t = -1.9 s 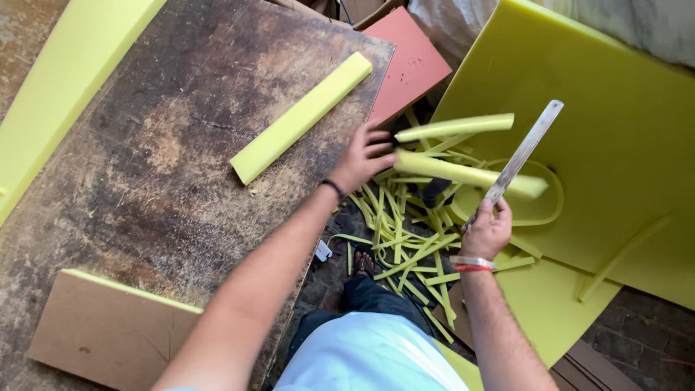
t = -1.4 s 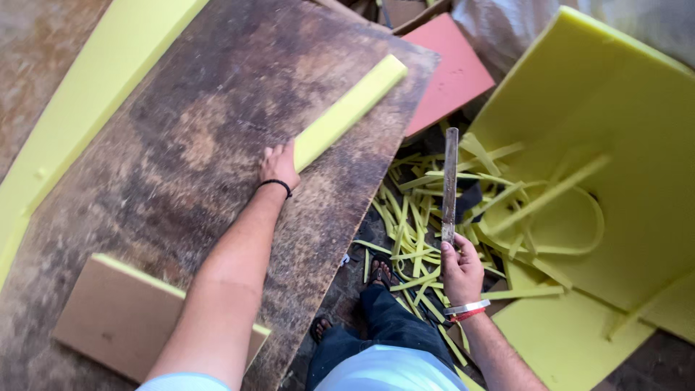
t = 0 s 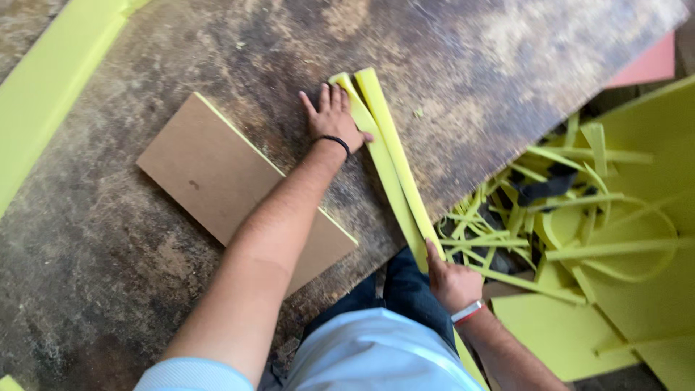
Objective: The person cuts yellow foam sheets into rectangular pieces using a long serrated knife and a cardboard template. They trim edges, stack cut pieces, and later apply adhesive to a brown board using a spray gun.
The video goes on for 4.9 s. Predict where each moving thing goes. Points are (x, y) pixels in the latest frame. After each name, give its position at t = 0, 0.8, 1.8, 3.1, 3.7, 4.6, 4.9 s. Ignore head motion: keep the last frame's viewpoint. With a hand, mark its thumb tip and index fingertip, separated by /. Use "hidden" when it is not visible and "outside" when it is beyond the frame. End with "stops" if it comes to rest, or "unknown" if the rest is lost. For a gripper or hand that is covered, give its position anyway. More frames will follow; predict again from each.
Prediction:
long serrated knife blade: hidden (422, 253) (598, 358) (335, 200) (479, 300) (458, 340) (431, 319)
brown board faced with yellow foam: (233, 190) (233, 190) (233, 190) (240, 189) (301, 236) (303, 242) (307, 234)
thick yellow foam offcut: (389, 168) (369, 126) outside hidden hidden hidden hidden
left hand: (371, 138)/(343, 88) (372, 114)/(377, 92) (681, 271)/(668, 258) (241, 193)/(202, 184) (294, 262)/(304, 244) (397, 291)/(409, 273) (387, 243)/(385, 205)
right hand: (429, 262)/(427, 238) (444, 305)/(439, 275) (559, 366)/(575, 366) (353, 254)/(357, 238) (447, 335)/(455, 322) (425, 389)/(422, 385) (419, 371)/(409, 372)

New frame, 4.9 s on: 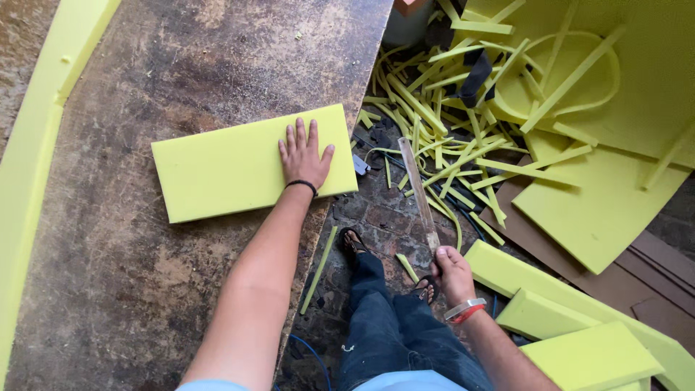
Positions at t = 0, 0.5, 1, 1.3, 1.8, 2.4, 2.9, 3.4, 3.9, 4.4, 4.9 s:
long serrated knife blade: (418, 195) (346, 130) (346, 148) (348, 191) (348, 215) (374, 138) (369, 91) (355, 143) (343, 219) (338, 224) (326, 216)
brown board faced with yellow foam: (256, 163) (269, 167) (274, 166) (274, 167) (271, 171) (286, 199) (316, 177) (319, 175) (322, 180) (315, 193) (299, 218)
left hand: (332, 145)/(311, 116) (327, 170)/(312, 140) (323, 172)/(310, 143) (323, 171)/(309, 142) (322, 167)/(310, 139) (335, 158)/(314, 138) (330, 153)/(321, 122) (328, 152)/(319, 122) (325, 145)/(321, 117) (317, 145)/(313, 120) (304, 209)/(296, 182)
right hand: (439, 247)/(433, 255) (362, 175)/(356, 184) (359, 190)/(353, 199) (359, 222)/(354, 230) (361, 258)/(356, 268) (374, 190)/(369, 198) (372, 147)/(365, 156) (357, 193)/(351, 202) (344, 252)/(338, 259) (341, 275)/(336, 283) (329, 292)/(324, 304)

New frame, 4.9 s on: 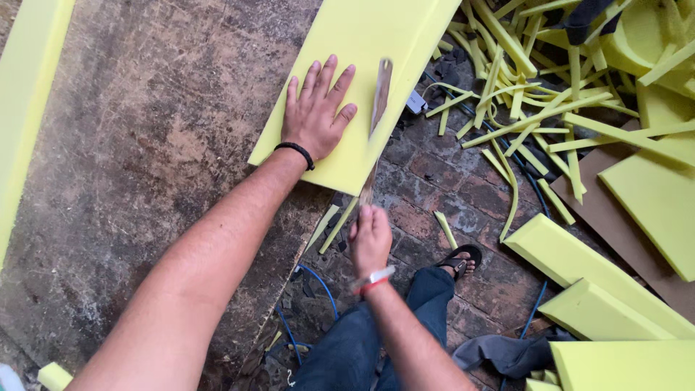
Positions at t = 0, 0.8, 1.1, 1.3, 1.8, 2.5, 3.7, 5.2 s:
long serrated knife blade: (377, 125) (427, 136) (403, 74) (393, 106) (369, 185) (458, 106) (423, 6) (360, 216)
brown board faced with yellow foam: (353, 71) (271, 129) (280, 88) (279, 88) (283, 89) (287, 167) (348, 125) hidden
left hand: (353, 106)/(349, 67) (353, 153)/(347, 108) (365, 98)/(354, 55) (363, 102)/(353, 58) (363, 98)/(352, 59) (358, 112)/(322, 81) (365, 83)/(346, 38) unknown
right hand: (363, 219)/(354, 233) (413, 215)/(404, 222) (406, 145)/(397, 154) (386, 181)/(379, 193) (368, 228)/(359, 236) (406, 180)/(397, 188) (413, 96)/(403, 114) (354, 285)/(349, 292)

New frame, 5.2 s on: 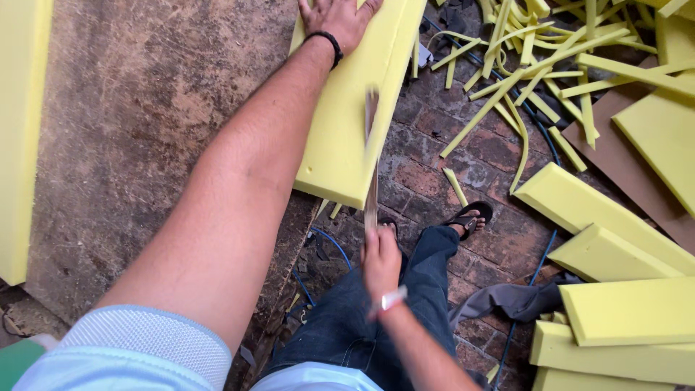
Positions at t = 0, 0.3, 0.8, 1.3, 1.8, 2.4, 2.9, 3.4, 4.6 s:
long serrated knife blade: (372, 168) (355, 224) (499, 149) (619, 285) outside outside outside outside outside
brown board faced with yellow foam: hidden hidden (370, 58) (426, 101) (661, 273) (609, 365) outside stops
right hand: (370, 236)/(365, 244) (361, 276)/(356, 288) (490, 234)/(478, 244) (571, 361)/(553, 361) outside outside outside outside outside

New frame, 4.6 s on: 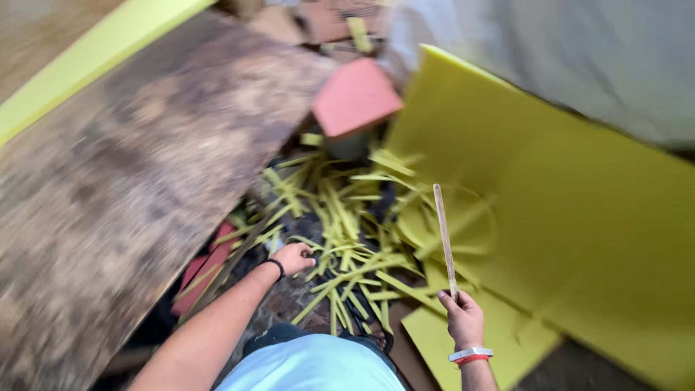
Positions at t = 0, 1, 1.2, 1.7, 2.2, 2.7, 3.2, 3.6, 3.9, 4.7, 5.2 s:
long serrated knife blade: (445, 239) (128, 194) (111, 194) (144, 192) (131, 126) (183, 112) outside outside outside outside outside
long angled yellow foam piece: (98, 54) (98, 54) (98, 54) outside (105, 148) (148, 195) (78, 339) outside outside outside outside
left hand: (315, 264)/(310, 253) outside outside outside (53, 245)/(67, 240) (77, 289)/(89, 282) outside outside outside outside outside
right hand: (441, 294)/(440, 297) (153, 223)/(157, 225) (134, 223)/(141, 225) (154, 217)/(155, 224) (136, 174)/(137, 172) (182, 146)/(187, 143) (52, 313)/(64, 325) outside outside outside (25, 387)/(21, 387)

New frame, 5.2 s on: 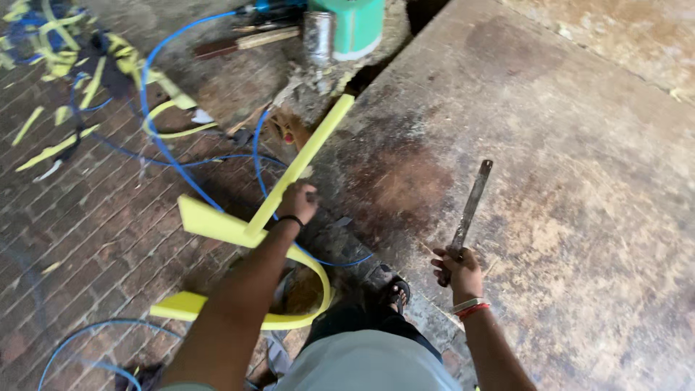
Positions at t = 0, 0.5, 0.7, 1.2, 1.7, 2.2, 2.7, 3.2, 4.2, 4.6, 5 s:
long serrated knife blade: (471, 209) (497, 295) (507, 380) outside outside (398, 183) (273, 129) hidden hidden hidden hidden
straight yellow foam strip: (301, 163) (318, 171) (423, 229) outside outside stops
left hand: (316, 198)/(313, 187) (328, 183)/(324, 161) (397, 236)/(410, 221) outside outside (357, 223)/(363, 214) (251, 128)/(245, 118) (302, 126)/(288, 101) outside outside outside
right hand: (447, 258)/(447, 250) (453, 327)/(457, 321) (445, 384)/(453, 382) outside outside (379, 253)/(381, 249) (364, 242)/(361, 242) (385, 376)/(386, 371) outside outside outside

